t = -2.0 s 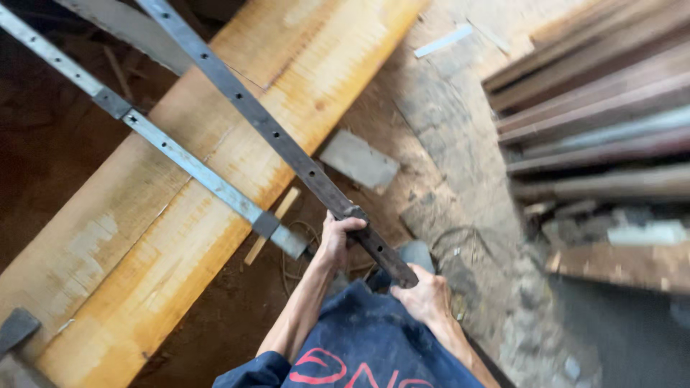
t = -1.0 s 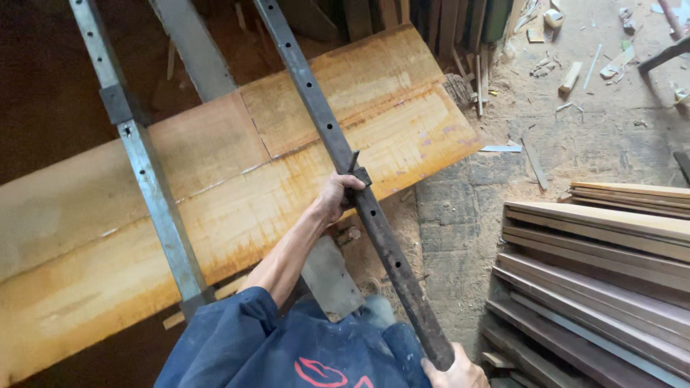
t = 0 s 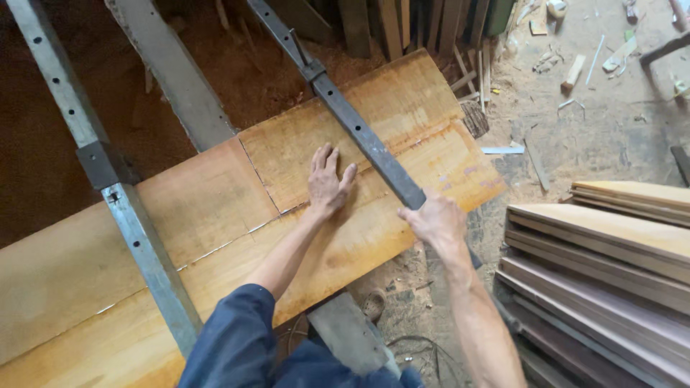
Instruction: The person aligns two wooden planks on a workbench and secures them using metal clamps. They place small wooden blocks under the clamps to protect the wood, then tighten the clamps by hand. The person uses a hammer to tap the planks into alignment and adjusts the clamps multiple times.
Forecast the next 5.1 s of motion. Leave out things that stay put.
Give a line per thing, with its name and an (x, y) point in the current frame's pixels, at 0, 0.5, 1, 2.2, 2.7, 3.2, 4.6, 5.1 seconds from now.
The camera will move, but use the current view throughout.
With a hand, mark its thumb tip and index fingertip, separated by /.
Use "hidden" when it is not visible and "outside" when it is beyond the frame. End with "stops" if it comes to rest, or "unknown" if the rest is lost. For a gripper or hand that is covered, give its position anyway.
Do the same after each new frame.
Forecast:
dark metal bar clamp: (354, 123) (369, 169) (406, 226) (394, 187) (385, 170) (371, 148) (370, 133) (375, 131)
left hand: (354, 164)/(337, 145) (348, 216)/(341, 194) (359, 262)/(345, 244) (432, 342)/(426, 328) (429, 310)/(423, 297) (400, 285)/(396, 277) (409, 172)/(366, 160) (414, 161)/(374, 155)
right hand: (399, 212)/(420, 200) (393, 237)/(409, 224) (410, 254)/(426, 242) (426, 261)/(438, 238) (423, 254)/(432, 232) (429, 252)/(439, 225) (445, 250)/(453, 218) (457, 240)/(460, 209)

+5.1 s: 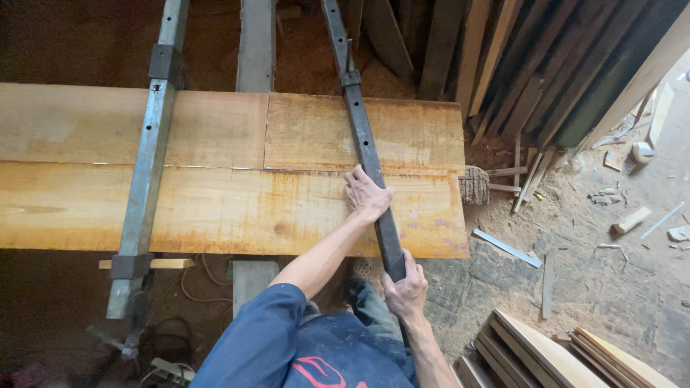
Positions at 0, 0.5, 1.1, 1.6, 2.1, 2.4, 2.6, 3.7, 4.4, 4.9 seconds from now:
dark metal bar clamp: (365, 143) (361, 134) (360, 146) (349, 143) (345, 144) (345, 141) (340, 141) hidden hidden hidden
left hand: (389, 188)/(359, 166) (371, 142)/(344, 129) (346, 50)/(347, 69) (337, 63)/(338, 69) (316, 67)/(313, 80) (319, 110)/(315, 106) (345, 184)/(344, 180) outside outside outside
right hand: (386, 272)/(403, 247) (370, 276)/(389, 250) (365, 277)/(385, 256) (371, 292)/(380, 266) (377, 278)/(388, 253) (371, 259)/(393, 231) (356, 248)/(370, 223) outside outside outside

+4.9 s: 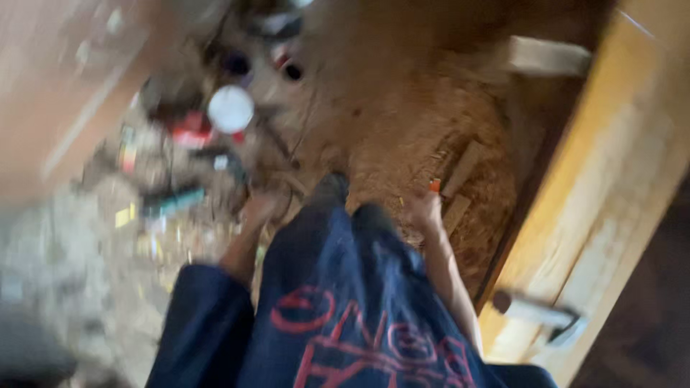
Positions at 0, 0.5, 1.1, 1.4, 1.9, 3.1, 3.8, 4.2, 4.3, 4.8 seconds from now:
pale wooden block with drilled holes: (192, 65) (192, 65) (192, 65) (192, 65) (194, 59) (173, 283) outside outside outside outside
left hand: (278, 189)/(272, 190) (274, 142)/(274, 143) (279, 134)/(281, 137) (243, 125)/(247, 129) (242, 108)/(246, 110) (207, 262)/(206, 266) outside outside outside outside
right hand: (410, 193)/(411, 189) (340, 78)/(341, 75) (273, 76)/(273, 75) (243, 86)/(240, 83) (208, 80)/(201, 79) (195, 257)/(195, 258) outside outside outside outside

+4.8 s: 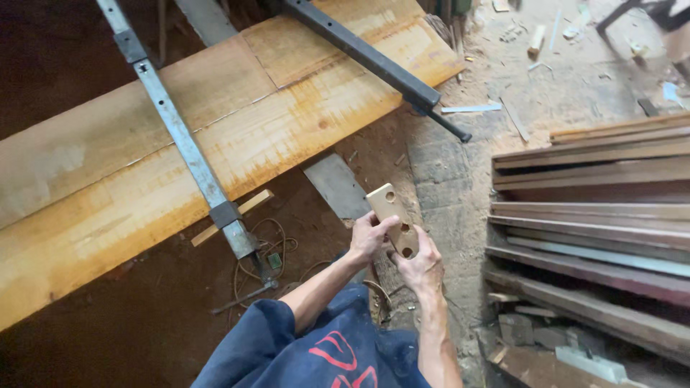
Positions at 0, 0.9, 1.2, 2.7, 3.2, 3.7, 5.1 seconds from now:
dark metal bar clamp: (347, 43) (355, 33) (354, 24) (337, 16) (354, 37) (357, 14) (367, 59)
pale wooden block with drilled holes: (396, 221) (277, 117) stops
left hand: (396, 218)/(395, 216) (266, 142)/(278, 151) (323, 125)/(328, 134) (393, 65)/(354, 65) (390, 68)/(351, 67) (397, 67)/(361, 62) (407, 113)/(379, 106)
right hand: (392, 252)/(416, 223) (422, 109)/(434, 92) (421, 108)/(425, 99) (418, 114)/(419, 111) (434, 137)/(437, 140) (426, 143)/(432, 150) (409, 168)/(414, 167)

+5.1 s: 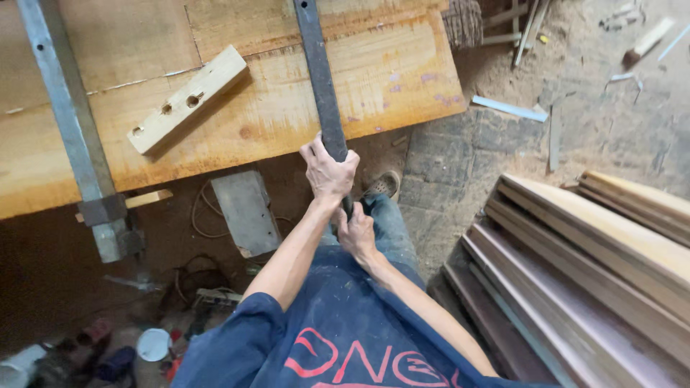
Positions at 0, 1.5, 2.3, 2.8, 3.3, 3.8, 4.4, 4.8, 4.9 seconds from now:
dark metal bar clamp: (318, 65) (303, 11) (312, 101) (324, 114) (321, 123) (326, 123) (321, 103) (321, 83) (319, 78)
pale wooden block with drilled holes: (188, 100) (190, 103) (231, 79) stops
right hand: (340, 208)/(350, 206) (220, 104)/(195, 76) (355, 225)/(341, 229) (346, 224)/(351, 223) (352, 237)/(363, 228) (351, 237)/(355, 228) (353, 236)/(359, 230) (355, 239)/(364, 231) (358, 242)/(367, 231)

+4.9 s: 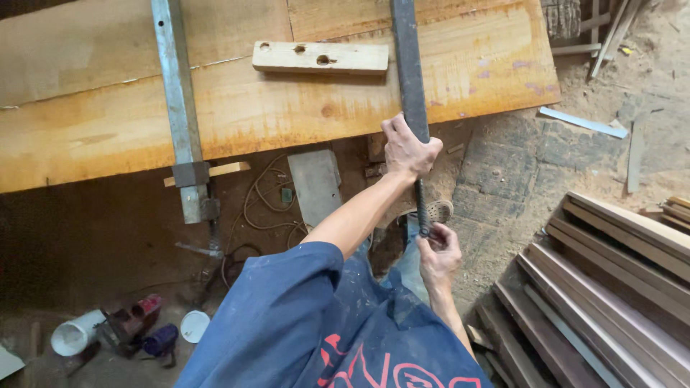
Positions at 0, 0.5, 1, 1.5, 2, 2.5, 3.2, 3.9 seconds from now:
dark metal bar clamp: (408, 59) (407, 54) (402, 27) (405, 4) (413, 97) (400, 90) (409, 69) (408, 89)
pale wooden block with drilled holes: (320, 58) (320, 58) (320, 58) (326, 48) (517, 158) (486, 130) (492, 52) hidden
left hand: (432, 138)/(402, 114) (431, 139)/(399, 115) (439, 139)/(400, 115) (430, 134)/(401, 117) (411, 130)/(400, 117) (411, 126)/(382, 132) (434, 125)/(411, 137) (429, 126)/(404, 134)
right hand: (426, 235)/(435, 226) (429, 233)/(432, 228) (423, 136)/(429, 130) (354, 71)/(356, 39) (546, 165)/(542, 152) (506, 126)/(501, 123) (462, 152)/(461, 148) (430, 223)/(411, 228)

